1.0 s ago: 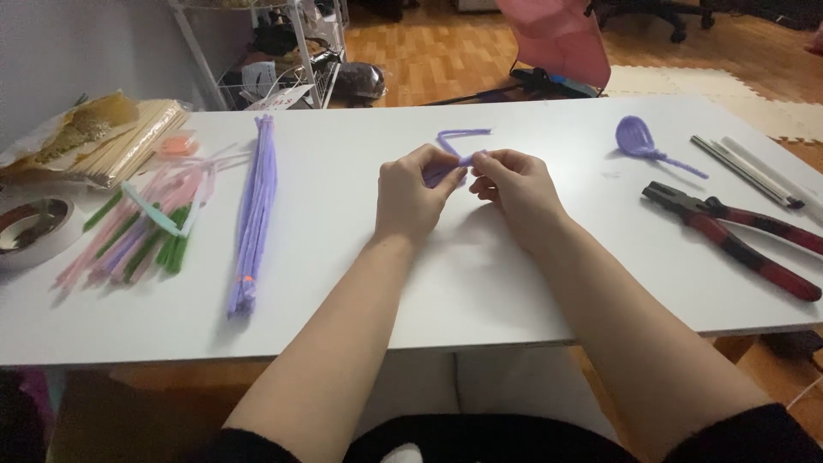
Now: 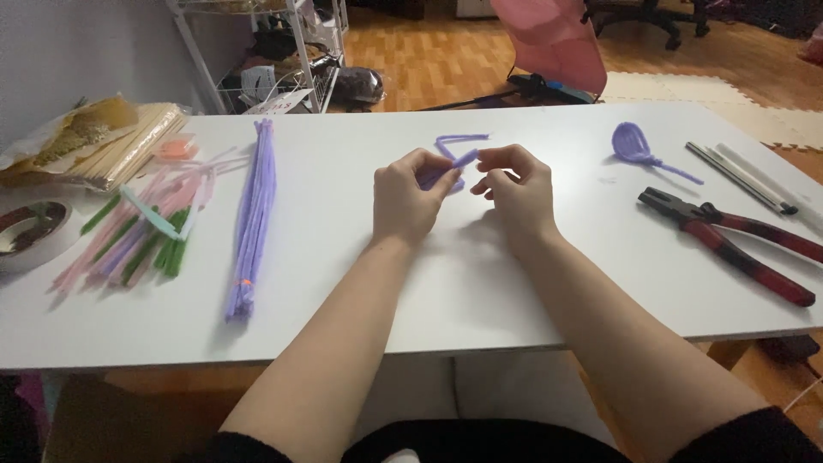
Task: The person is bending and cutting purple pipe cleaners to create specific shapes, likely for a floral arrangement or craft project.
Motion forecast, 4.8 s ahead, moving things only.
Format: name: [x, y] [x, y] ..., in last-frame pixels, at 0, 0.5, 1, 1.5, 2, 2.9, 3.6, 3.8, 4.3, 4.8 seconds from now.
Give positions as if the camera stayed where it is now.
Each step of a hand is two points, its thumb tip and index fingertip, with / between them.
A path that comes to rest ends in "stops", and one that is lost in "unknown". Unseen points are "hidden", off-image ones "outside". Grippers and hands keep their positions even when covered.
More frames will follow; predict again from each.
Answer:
left hand: [460, 173]/[453, 166] [462, 168]/[452, 163] [450, 164]/[446, 166] [446, 163]/[444, 164] [446, 165]/[444, 165] [467, 176]/[452, 160] [469, 173]/[454, 160] [471, 169]/[454, 158] [455, 165]/[448, 159] [454, 166]/[449, 161]
right hand: [494, 180]/[479, 160] [487, 176]/[476, 160] [476, 176]/[468, 157] [472, 176]/[465, 153] [474, 178]/[463, 158] [482, 152]/[477, 163] [488, 151]/[480, 166] [494, 152]/[483, 163] stops

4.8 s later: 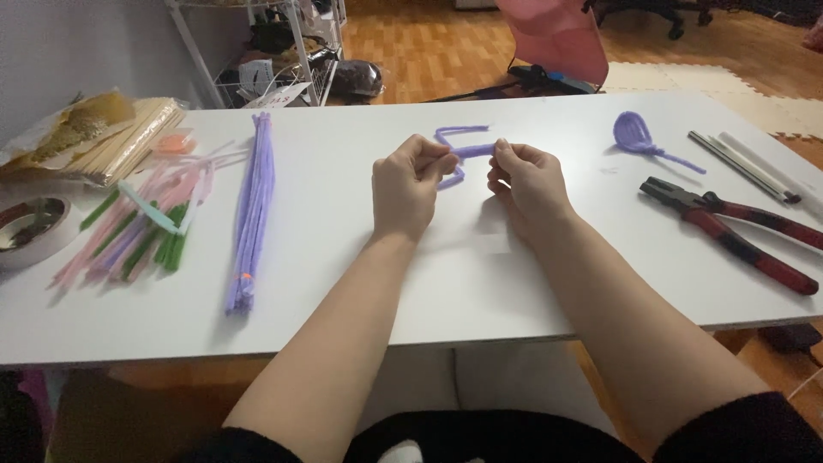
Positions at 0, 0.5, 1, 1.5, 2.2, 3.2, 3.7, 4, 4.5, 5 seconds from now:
folded purple pipe cleaner: [471, 152] [468, 153] [469, 153] [469, 154] [472, 152] [473, 154] [472, 156] [465, 156] [432, 166] [443, 159]
left hand: [453, 159]/[449, 154] [454, 164]/[448, 154] [446, 163]/[444, 157] [442, 164]/[442, 160] [450, 166]/[449, 162] [453, 171]/[456, 166] [451, 170]/[452, 170] [463, 160]/[460, 166] [410, 144]/[419, 150] [426, 160]/[425, 152]
right hand: [497, 144]/[487, 155] [497, 144]/[488, 155] [499, 144]/[489, 155] [497, 145]/[488, 155] [483, 140]/[474, 157] [480, 144]/[475, 162] [479, 147]/[474, 163] [464, 151]/[463, 168] [450, 168]/[454, 174] [458, 155]/[462, 165]

